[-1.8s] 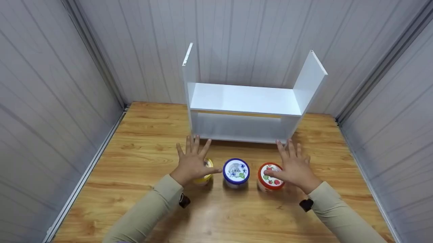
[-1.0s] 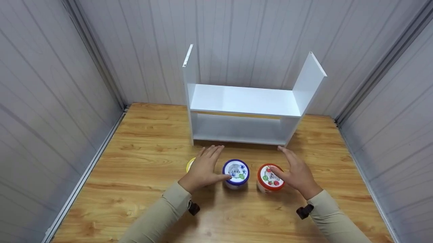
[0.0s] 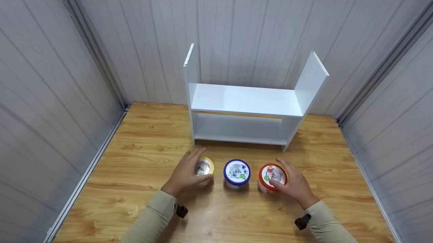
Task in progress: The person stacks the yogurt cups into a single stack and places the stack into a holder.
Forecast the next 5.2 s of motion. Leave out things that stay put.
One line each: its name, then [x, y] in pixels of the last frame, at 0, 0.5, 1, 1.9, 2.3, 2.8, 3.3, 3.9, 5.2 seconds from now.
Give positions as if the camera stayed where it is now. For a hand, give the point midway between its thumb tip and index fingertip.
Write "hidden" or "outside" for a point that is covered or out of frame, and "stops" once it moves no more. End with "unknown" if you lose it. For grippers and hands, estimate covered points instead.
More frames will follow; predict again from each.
yellow-lidded yogurt cup: [204, 170] [204, 170] [204, 170] [207, 169] [209, 171] [216, 170] [216, 168] [219, 171] [212, 174]
red-lidded strawberry yogurt cup: [272, 178] [272, 178] [272, 178] [272, 178] [272, 178] [272, 178] [273, 178] [274, 176] [275, 165]
left hand: [206, 161] [200, 163] [195, 163] [194, 163] stops
right hand: [270, 169] [270, 172] [271, 173] [272, 175] [273, 175] [274, 175] [274, 174] [277, 173] [276, 162]

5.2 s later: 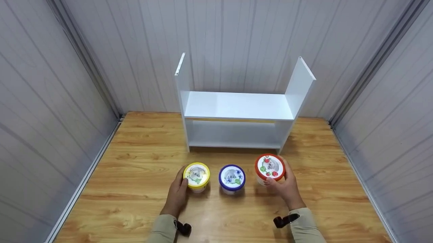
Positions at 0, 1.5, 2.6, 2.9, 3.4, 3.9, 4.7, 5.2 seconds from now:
red-lidded strawberry yogurt cup: [269, 169] [260, 164] [247, 164] [243, 164] [237, 162] [231, 161] [225, 157] [221, 156]
right hand: [270, 165] [260, 160] [247, 159] [243, 159] [237, 158] [232, 156] [225, 153] [221, 151]

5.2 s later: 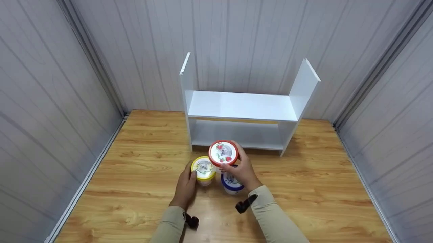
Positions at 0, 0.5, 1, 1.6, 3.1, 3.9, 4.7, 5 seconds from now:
red-lidded strawberry yogurt cup: [223, 156] [219, 155] [215, 155] [210, 156] [205, 157] stops
right hand: [224, 151] [219, 149] [216, 150] [211, 152] [207, 152] [235, 156] [238, 169] [237, 172]

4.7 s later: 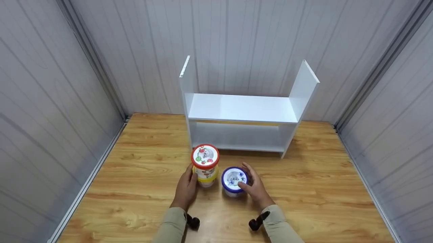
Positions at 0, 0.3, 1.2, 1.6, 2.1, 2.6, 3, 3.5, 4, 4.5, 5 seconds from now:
blue-lidded blueberry yogurt cup: [234, 182] [235, 182] [235, 183] [235, 183] [235, 182] [235, 180] [236, 177] [237, 174] [236, 171] [237, 168] [238, 165]
right hand: [238, 171] [238, 174] [237, 178] [237, 178] [237, 177] [238, 175] [238, 171] [238, 167] [239, 164] [240, 161] [241, 158]

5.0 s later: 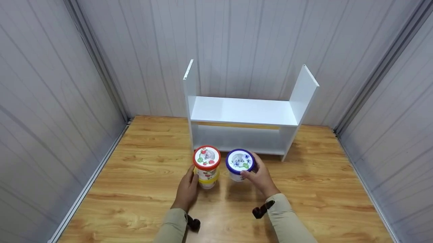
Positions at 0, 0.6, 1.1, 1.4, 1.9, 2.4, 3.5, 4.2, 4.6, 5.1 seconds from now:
blue-lidded blueberry yogurt cup: [240, 164] [240, 160] [240, 158] [240, 156] [240, 153] [239, 150] [232, 144] [224, 142] [221, 142] [217, 142]
right hand: [242, 160] [242, 156] [242, 152] [242, 150] [242, 148] [241, 144] [234, 137] [227, 135] [224, 136] [220, 135]

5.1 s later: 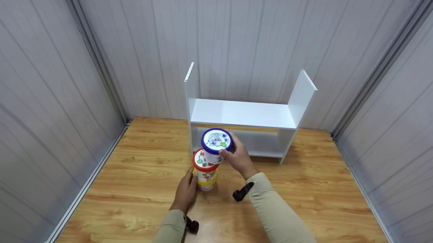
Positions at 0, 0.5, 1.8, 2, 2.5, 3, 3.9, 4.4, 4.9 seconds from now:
blue-lidded blueberry yogurt cup: [216, 144] [213, 145] [209, 146] stops
right hand: [219, 137] [216, 138] [210, 139] [210, 139] [208, 139] [209, 139] [247, 131] [274, 126] [295, 125]

